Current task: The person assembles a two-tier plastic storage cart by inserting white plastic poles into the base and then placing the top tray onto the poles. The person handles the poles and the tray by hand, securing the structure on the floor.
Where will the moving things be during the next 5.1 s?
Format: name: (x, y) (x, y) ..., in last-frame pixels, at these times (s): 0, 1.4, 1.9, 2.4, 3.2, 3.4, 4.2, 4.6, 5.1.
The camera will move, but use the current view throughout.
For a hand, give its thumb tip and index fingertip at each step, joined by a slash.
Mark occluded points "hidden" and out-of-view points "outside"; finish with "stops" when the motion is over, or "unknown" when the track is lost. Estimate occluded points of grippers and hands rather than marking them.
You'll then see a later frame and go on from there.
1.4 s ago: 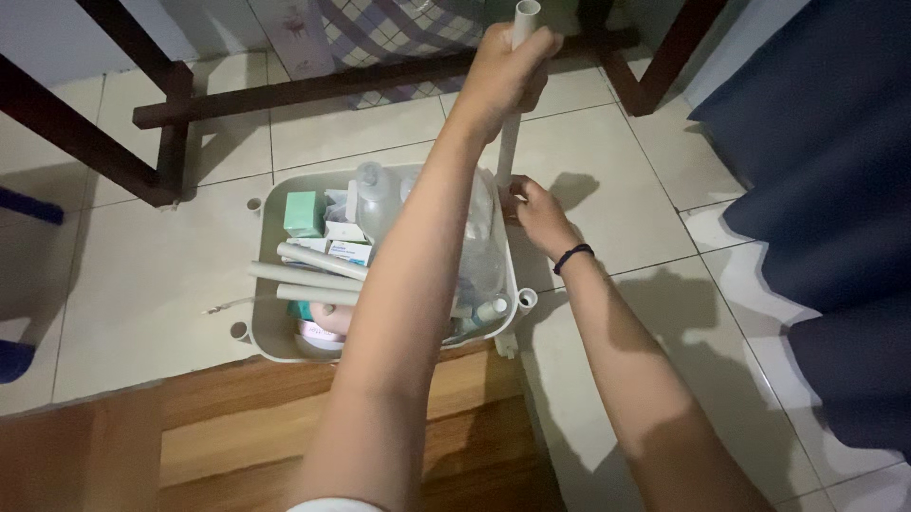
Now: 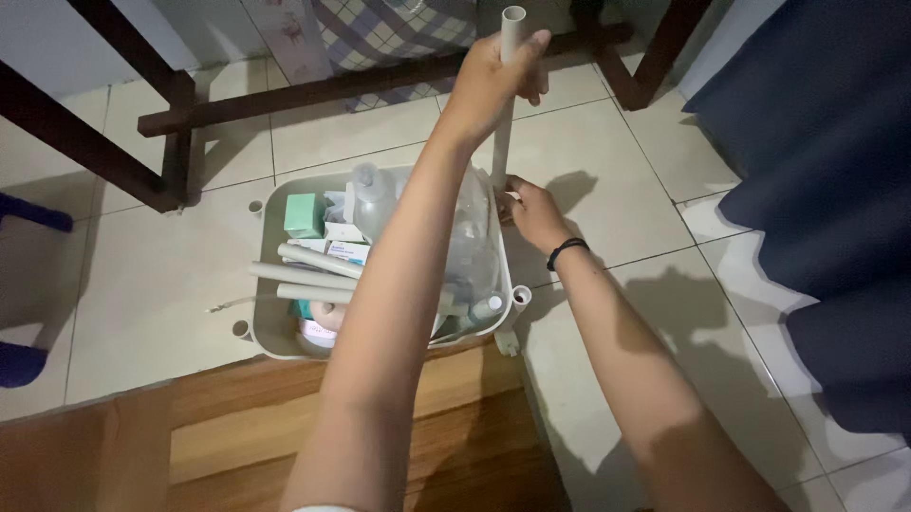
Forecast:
white plastic cart base with toiletries: (382, 265) (399, 243) (395, 240) (369, 232) (351, 227) (353, 224) (349, 223) (347, 224) (343, 227)
white plastic pole: (505, 105) (513, 82) (499, 73) (467, 73) (433, 93) (442, 107) stops
white plastic pole: hidden (362, 241) (356, 235) (337, 224) (354, 180) (367, 167) (395, 160) (404, 162) (407, 165)
left hand: (546, 34)/(536, 70) (402, 249)/(402, 244) (393, 244)/(394, 238) (369, 231)/(373, 232) (369, 187)/(369, 165) (378, 178)/(373, 159) (404, 131)/(391, 126) (414, 135)/(413, 129) (410, 131)/(416, 148)
right hand: (502, 194)/(495, 182) (498, 193)/(498, 243) (494, 189)/(497, 207) (470, 186)/(477, 206) (475, 193)/(475, 217) (483, 199)/(477, 232) (490, 213)/(476, 233) (488, 236)/(474, 232) (476, 258)/(477, 230)

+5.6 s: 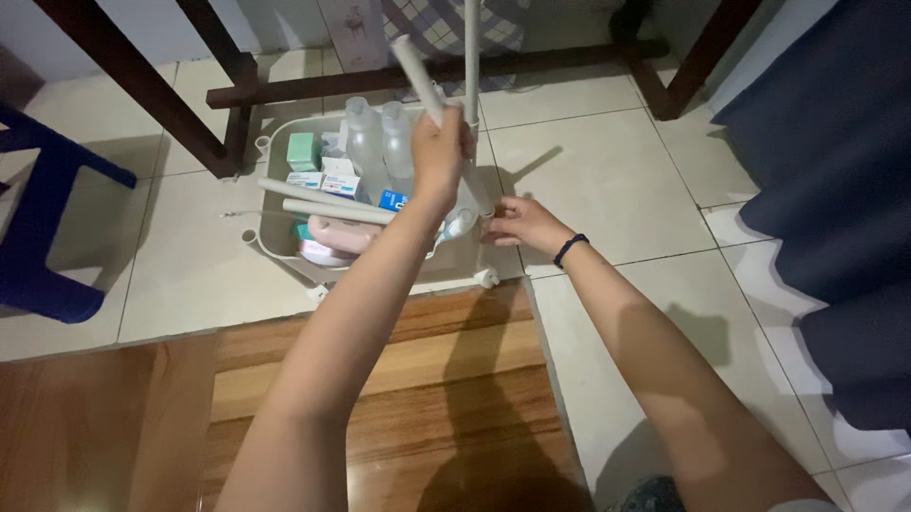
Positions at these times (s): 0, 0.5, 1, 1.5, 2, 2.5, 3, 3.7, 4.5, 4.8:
white plastic pole: (446, 131) (477, 133) (498, 135) (497, 136) (497, 139) (496, 133) (492, 136) (487, 133) (492, 131) (494, 131)
left hand: (457, 105)/(460, 124) (500, 117)/(493, 133) (526, 116)/(510, 141) (522, 119)/(512, 142) (522, 121)/(513, 146) (523, 127)/(499, 142) (514, 133)/(511, 155) (512, 140)/(501, 165) (518, 142)/(507, 162) (518, 134)/(509, 159)

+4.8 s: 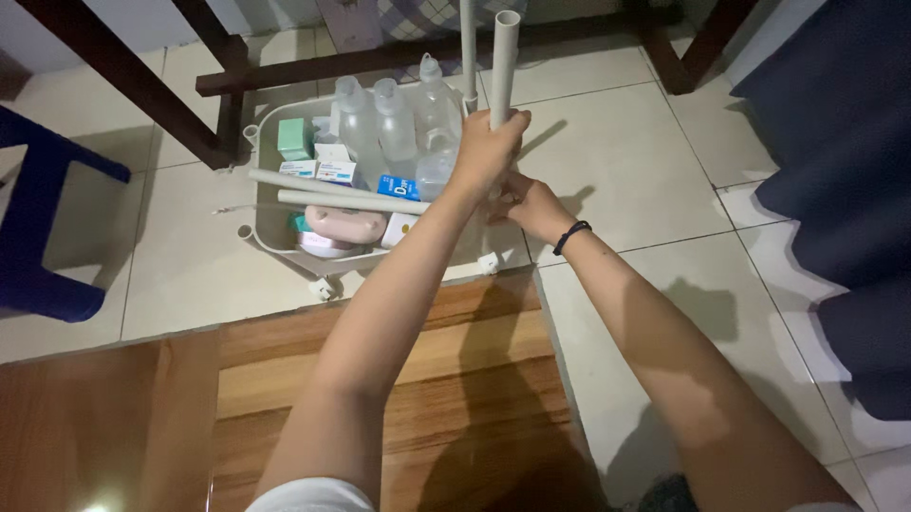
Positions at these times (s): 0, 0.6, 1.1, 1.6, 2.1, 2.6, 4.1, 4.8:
white plastic cart base with toiletries: (364, 175) (382, 175) (397, 167) (432, 156) (478, 156) (532, 153) (553, 164) (550, 162)
white plastic pole: (468, 33) (478, 33) (488, 22) (524, 11) (576, 17) (639, 15) (670, 7) (670, 7)
white plastic pole: (500, 112) (517, 112) (536, 99) (588, 87) (648, 92) (724, 90) (758, 95) (758, 95)
white plastic pole: (332, 191) (332, 191) (332, 191) (332, 191) (332, 191) (332, 191) (383, 127) (340, 87)
left hand: (525, 116)/(516, 143) (444, 79)/(459, 101) (301, 149)/(288, 131) (324, 147)/(326, 141) (374, 149)/(379, 148) (431, 151)/(428, 149) (450, 103)/(455, 107) (392, 71)/(382, 66)
right hand: (491, 209)/(489, 187) (497, 207)/(501, 186) (509, 197)/(513, 170) (546, 184)/(555, 161) (621, 159)/(631, 157) (542, 195)/(550, 175) (490, 158)/(498, 129) (435, 242)/(469, 224)

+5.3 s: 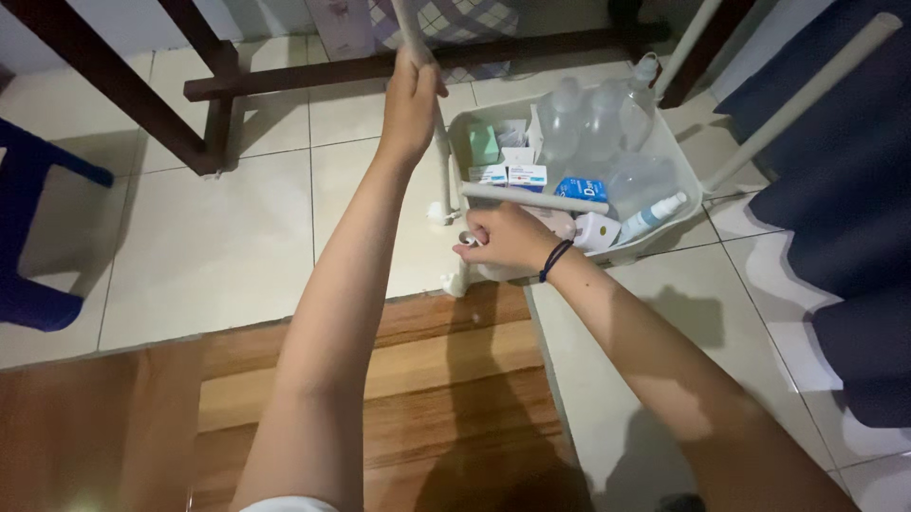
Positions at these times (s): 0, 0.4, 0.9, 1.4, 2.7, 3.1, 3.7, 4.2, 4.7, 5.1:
white plastic pole: (421, 68) (438, 48) (429, 40) (435, 49) (436, 54) (428, 51) (440, 46) stops
white plastic pole: (535, 198) (535, 198) (535, 198) (535, 198) (535, 198) (530, 199) (528, 189) (552, 126) stops
left hand: (433, 59)/(437, 60) (455, 40)/(450, 58) (453, 38)/(441, 64) (449, 38)/(446, 61) (451, 89)/(449, 107) (447, 112)/(426, 115) (457, 199)/(457, 194) (472, 139)/(472, 130) (478, 181)/(474, 177) (486, 180)/(489, 158)
right hand: (457, 253)/(491, 242) (456, 256)/(491, 245) (459, 256)/(497, 245) (459, 254)/(495, 243) (454, 230)/(479, 237) (510, 212)/(518, 192) (520, 196)/(526, 179) (541, 132)/(545, 124) (535, 126)/(538, 120) (537, 125)/(540, 117)

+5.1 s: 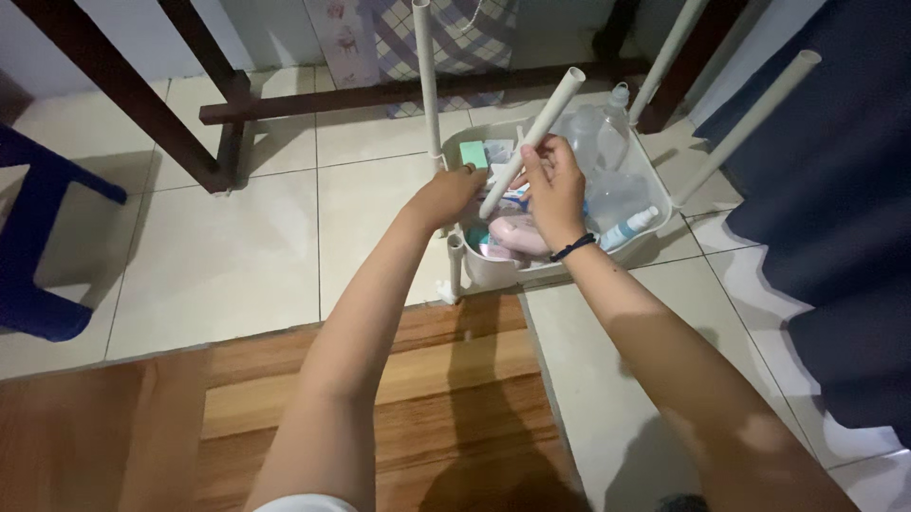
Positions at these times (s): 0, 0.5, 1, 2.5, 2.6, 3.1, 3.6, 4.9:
white plastic pole: (530, 144) (524, 138) (441, 117) (449, 150) (448, 150) (448, 155) (436, 148) (446, 150)
left hand: (479, 201)/(483, 181) (486, 179)/(499, 154) (458, 141)/(458, 123) (470, 150)/(467, 174) (469, 151)/(466, 175) (469, 159)/(467, 174) (454, 150)/(458, 167) (466, 155)/(463, 157)
right hand: (525, 149)/(528, 143) (518, 150)/(521, 141) (498, 257)/(502, 246) (475, 245)/(489, 247) (472, 245)/(488, 248) stops

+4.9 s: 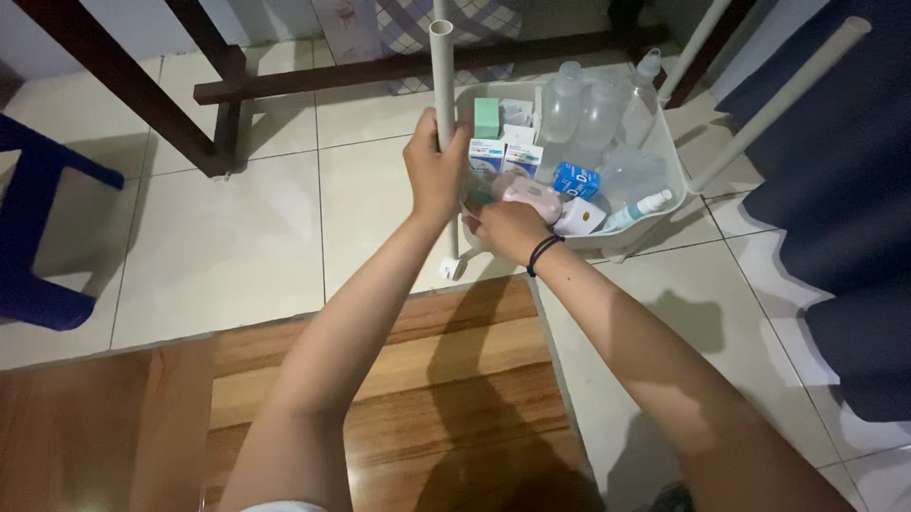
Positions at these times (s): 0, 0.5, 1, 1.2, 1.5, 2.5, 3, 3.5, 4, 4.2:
white plastic cart base with toiletries: (569, 155) (570, 158) (571, 157) (571, 157) (572, 153) (573, 155) (557, 149) (536, 144) (473, 145) (448, 148)
white plastic pole: (696, 37) (696, 37) (696, 37) (696, 37) (696, 37) (696, 37) (697, 19) (678, 15) (621, 5) (593, 2)
white plastic pole: (773, 110) (773, 110) (773, 110) (773, 110) (773, 110) (773, 110) (755, 95) (726, 90) (648, 85) (617, 91)
white plastic pole: (440, 11) (440, 11) (440, 11) (440, 11) (440, 11) (440, 11) (433, 9) (409, 20) (326, 19) (284, 24)
white plastic pole: (446, 121) (448, 122) (446, 128) (446, 125) (444, 128) (452, 127) (436, 122) (404, 115) (320, 116) (281, 126)
left hand: (467, 126)/(463, 129) (472, 123)/(466, 144) (466, 130)/(463, 149) (467, 129)/(460, 145) (462, 121)/(467, 128) (473, 164)/(465, 149) (457, 184)/(446, 153) (433, 178)/(426, 168) (369, 177)/(363, 182) (339, 184)/(335, 190)
right hand: (467, 222)/(484, 223) (469, 225)/(487, 227) (469, 224)/(486, 228) (470, 223)/(482, 221) (471, 219)/(477, 217) (513, 209)/(519, 189) (663, 181)/(680, 198) (646, 168)/(643, 178) (583, 165)/(585, 173) (557, 167)/(560, 177)

